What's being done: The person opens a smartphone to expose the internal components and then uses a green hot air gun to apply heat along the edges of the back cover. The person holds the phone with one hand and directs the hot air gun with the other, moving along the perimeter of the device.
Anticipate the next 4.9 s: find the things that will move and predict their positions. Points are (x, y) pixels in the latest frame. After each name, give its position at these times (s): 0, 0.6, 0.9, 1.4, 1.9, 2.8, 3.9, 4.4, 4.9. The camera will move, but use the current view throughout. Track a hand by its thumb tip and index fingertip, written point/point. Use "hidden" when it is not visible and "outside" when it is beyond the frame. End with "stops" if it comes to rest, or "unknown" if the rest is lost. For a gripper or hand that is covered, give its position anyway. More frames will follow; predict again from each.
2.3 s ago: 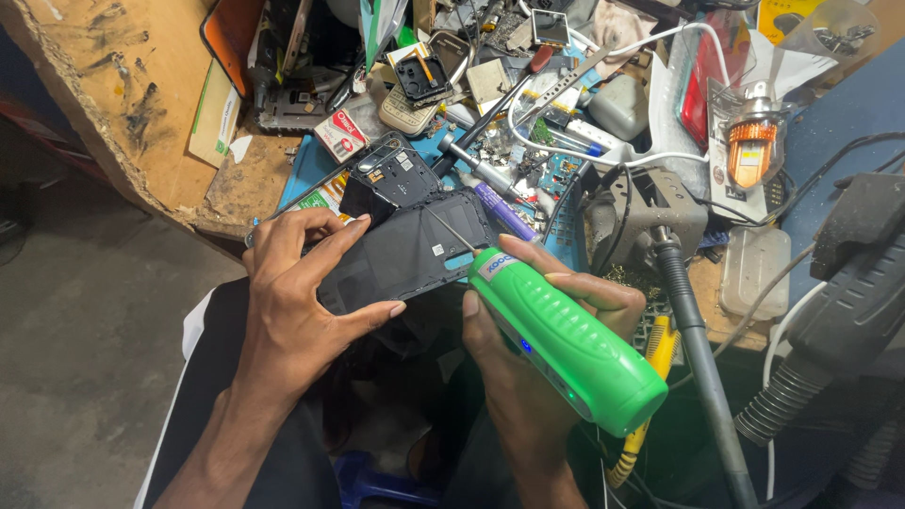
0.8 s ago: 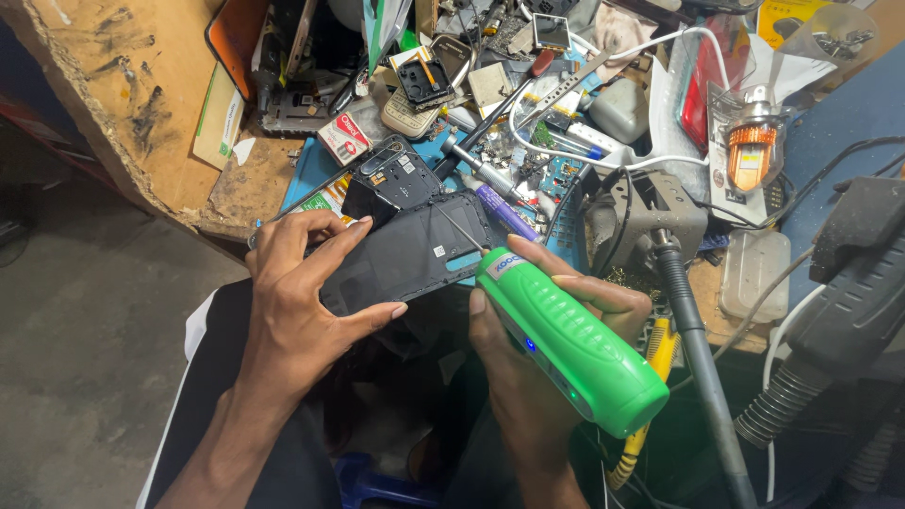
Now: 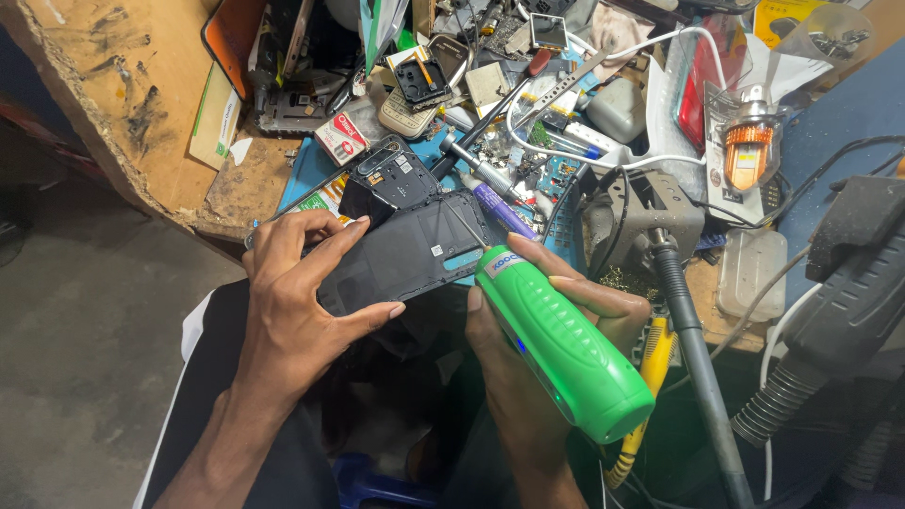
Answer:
green handheld electric tool: (564, 341) (565, 339) (582, 334) (567, 339) (591, 333) (598, 333) (588, 332) (584, 334) (578, 336)
right hand: (472, 289)/(558, 278) (473, 288)/(560, 277) (490, 277)/(580, 274) (478, 286)/(557, 275) (494, 282)/(584, 275) (499, 277)/(593, 273) (489, 272)/(585, 270) (484, 274)/(574, 277) (479, 282)/(569, 276)

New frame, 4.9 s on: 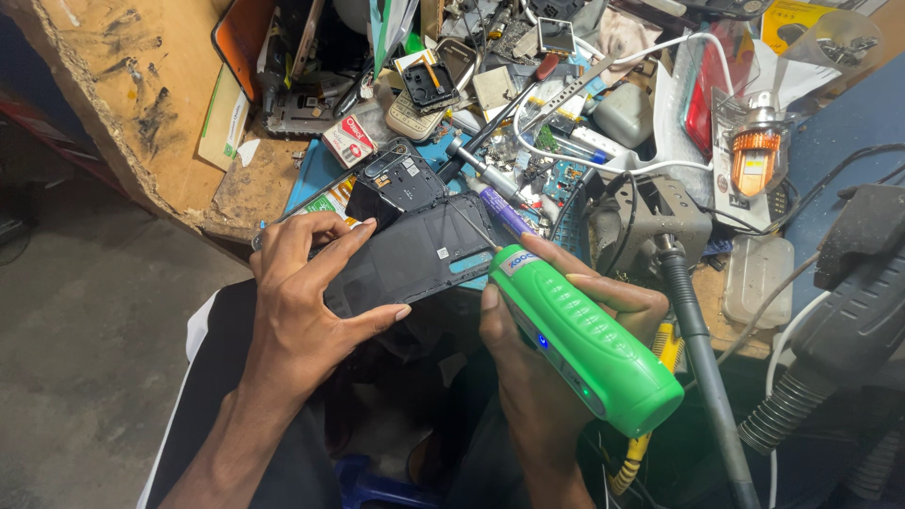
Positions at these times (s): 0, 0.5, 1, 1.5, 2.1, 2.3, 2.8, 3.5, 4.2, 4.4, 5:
green handheld electric tool: (585, 339) (580, 342) (565, 347) (564, 348) (564, 344) (560, 348) (550, 372) (514, 410) (509, 410) stops
black phone back cover: (412, 259) (411, 259) (413, 257) (416, 259) (421, 263) (428, 267) stops
left hand: (405, 320)/(374, 229) (405, 320)/(373, 229) (407, 316)/(372, 225) (392, 308)/(345, 248) (357, 316)/(326, 304) (372, 324)/(341, 310) (378, 306)/(388, 306) (384, 312)/(356, 343) (387, 308)/(357, 340) (386, 309)/(361, 340) (388, 308)/(366, 336)
right hand: (486, 285)/(577, 280) (483, 288)/(574, 278) (477, 288)/(570, 286) (479, 299)/(554, 288) (477, 293)/(555, 276) (478, 294)/(549, 277) (461, 320)/(531, 299) (417, 356)/(473, 338) (408, 361)/(462, 336) (405, 358)/(446, 342) (409, 361)/(478, 330)

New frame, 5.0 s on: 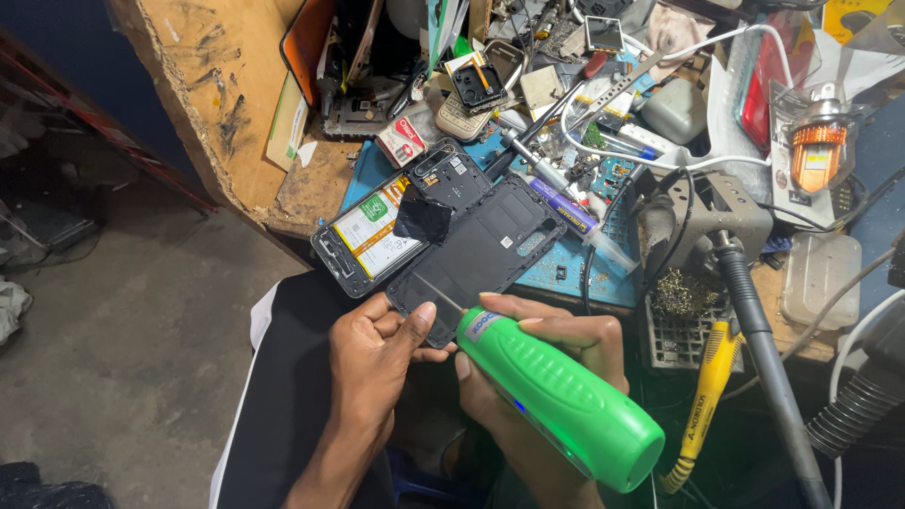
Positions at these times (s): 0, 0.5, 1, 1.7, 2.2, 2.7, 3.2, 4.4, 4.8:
green handheld electric tool: (559, 397) (568, 378) (568, 377) (558, 384) (556, 386) (560, 382) (531, 404) (585, 364) (592, 372)
left hand: (432, 302)/(410, 329) (431, 300)/(398, 333) (430, 301)/(406, 330) (432, 298)/(407, 324) (430, 305)/(428, 307) (430, 303)/(423, 314) (434, 297)/(417, 315) (395, 299)/(423, 278) (390, 299)/(417, 292)
right hand: (458, 352)/(528, 323) (467, 342)/(542, 313) (467, 341)/(540, 310) (457, 338)/(531, 313) (451, 333)/(506, 315) (459, 331)/(535, 311) (440, 337)/(515, 321) (479, 348)/(546, 313) (481, 361)/(547, 322)

